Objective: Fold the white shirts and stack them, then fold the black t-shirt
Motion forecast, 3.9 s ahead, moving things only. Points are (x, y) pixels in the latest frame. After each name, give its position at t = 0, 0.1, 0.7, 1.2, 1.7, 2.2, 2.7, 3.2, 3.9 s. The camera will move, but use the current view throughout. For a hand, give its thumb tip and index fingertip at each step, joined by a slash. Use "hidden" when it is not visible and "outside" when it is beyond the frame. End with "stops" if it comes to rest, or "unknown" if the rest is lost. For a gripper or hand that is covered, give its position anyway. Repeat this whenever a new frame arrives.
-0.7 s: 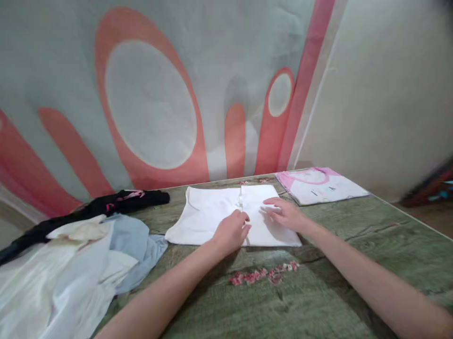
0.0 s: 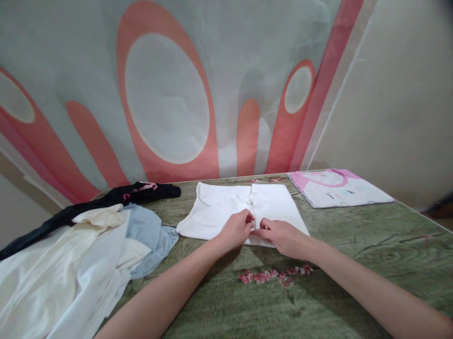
left hand: (250, 225)/(254, 223) (250, 225)/(254, 223) (251, 225)/(256, 224) (258, 218)/(262, 222) (260, 222)/(262, 214) (255, 224)/(258, 225) (261, 225)/(262, 228) (259, 220)/(262, 220) (257, 222)/(261, 219)
right hand: (268, 238)/(253, 236) (268, 236)/(259, 238) (273, 235)/(266, 236) (277, 233)/(271, 230) (275, 235)/(267, 231) (275, 226)/(271, 221) (277, 223)/(274, 219) (278, 224)/(274, 223) (269, 238)/(257, 232)

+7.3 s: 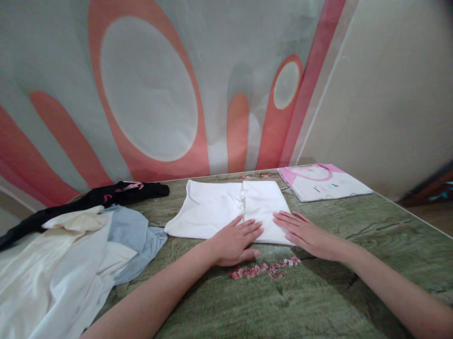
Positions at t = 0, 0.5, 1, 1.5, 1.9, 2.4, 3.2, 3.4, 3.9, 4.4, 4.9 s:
white shirt with ruffle trim: (232, 209) (232, 210) (234, 209) (233, 210) (234, 206) (238, 210) (233, 208) (237, 206) (236, 218) (232, 220) (238, 211)
left hand: (259, 254)/(266, 231) (268, 271)/(274, 240) (257, 239)/(259, 221) (263, 246)/(258, 222) (251, 235)/(251, 215) (243, 221)/(239, 204) (254, 247)/(253, 225) (250, 239)/(248, 229) (223, 220)/(215, 219) (215, 210)/(212, 200) (224, 209)/(223, 195)
right hand: (288, 238)/(274, 222) (286, 235)/(275, 217) (287, 254)/(276, 232) (256, 217)/(250, 200) (256, 204)/(251, 191) (250, 199)/(246, 186) unknown

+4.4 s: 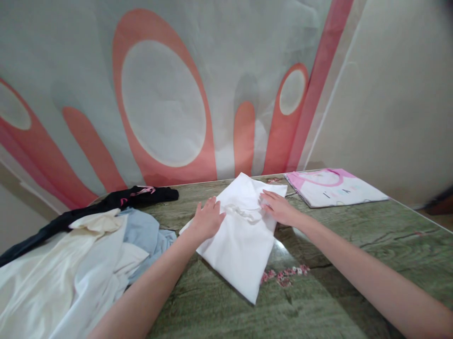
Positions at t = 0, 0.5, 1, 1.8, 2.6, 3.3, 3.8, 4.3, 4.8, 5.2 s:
white shirt with ruffle trim: (239, 224) (245, 216) (249, 217) (242, 210) (244, 206) (244, 200) (242, 199) (244, 200) (237, 218) (236, 217)
left hand: (223, 214)/(220, 204) (232, 213)/(231, 199) (243, 244)/(239, 235) (241, 248)/(241, 246) (230, 238)/(229, 237) (241, 239)/(245, 231) (243, 237)/(243, 233) (247, 238)/(246, 238) (224, 259)/(220, 251) (209, 246)/(209, 242)
right hand: (263, 205)/(260, 196) (264, 216)/(268, 204) (271, 221)/(273, 225) (246, 224)/(243, 226) (235, 222)/(236, 218) (235, 223)/(231, 209) (240, 224)/(233, 211) (238, 220)/(234, 207) (240, 213)/(238, 207) (240, 221)/(240, 209)

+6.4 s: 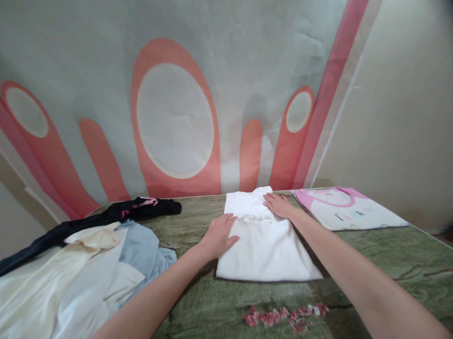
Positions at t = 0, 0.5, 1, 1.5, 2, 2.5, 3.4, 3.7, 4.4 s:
white shirt with ruffle trim: (260, 234) (257, 233) (262, 244) (265, 266) (260, 250) (257, 247) (256, 236) (259, 240) (258, 236)
left hand: (238, 238)/(238, 220) (230, 231)/(233, 224) (242, 283)/(248, 277) (247, 254)/(247, 235) (242, 229)/(242, 213) (243, 252)/(244, 248) (307, 267)/(305, 265) (304, 269)/(307, 273) (279, 271)/(280, 255)
right hand: (265, 203)/(263, 198) (279, 226)/(275, 217) (333, 310)/(323, 300) (278, 240)/(274, 224) (265, 218)/(262, 207) (283, 225)/(276, 222) (303, 257)/(310, 279) (303, 266)/(312, 287) (318, 250)/(310, 242)

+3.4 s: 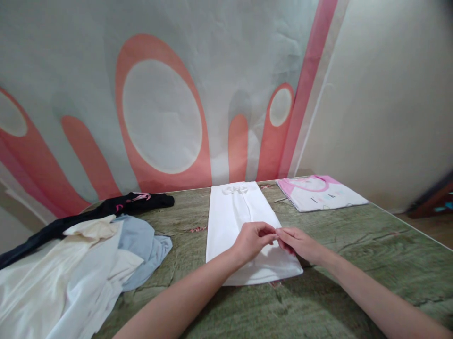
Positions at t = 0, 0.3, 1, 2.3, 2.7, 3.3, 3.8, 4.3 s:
left hand: (280, 237)/(279, 237) (277, 238)/(280, 243) (260, 245)/(261, 233) (261, 253)/(266, 243) (259, 252)/(264, 244) (267, 250)/(266, 231) unknown
right hand: (277, 231)/(283, 247) (277, 237)/(284, 253) (292, 227)/(287, 221) (300, 254)/(282, 241) (304, 256)/(285, 243) (304, 257)/(283, 245) (311, 261)/(286, 247) (297, 260)/(287, 262)

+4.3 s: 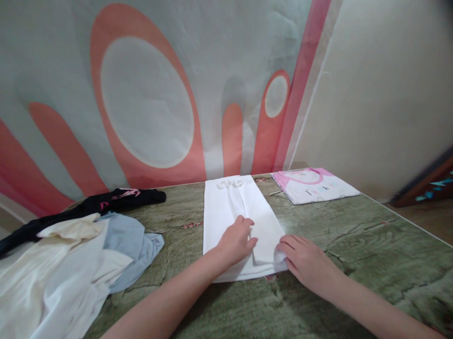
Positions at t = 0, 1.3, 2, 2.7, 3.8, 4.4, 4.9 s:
left hand: (255, 240)/(255, 227) (277, 262)/(277, 262) (276, 261)/(275, 239) (266, 252)/(270, 253) (249, 241)/(250, 222) (250, 241)/(254, 242) (251, 242)/(255, 242)
right hand: (291, 254)/(282, 256) (305, 249)/(297, 252) (271, 202)/(275, 209) (274, 209)/(274, 208) (244, 207)/(243, 197) (280, 245)/(269, 234) (280, 239)/(272, 240)

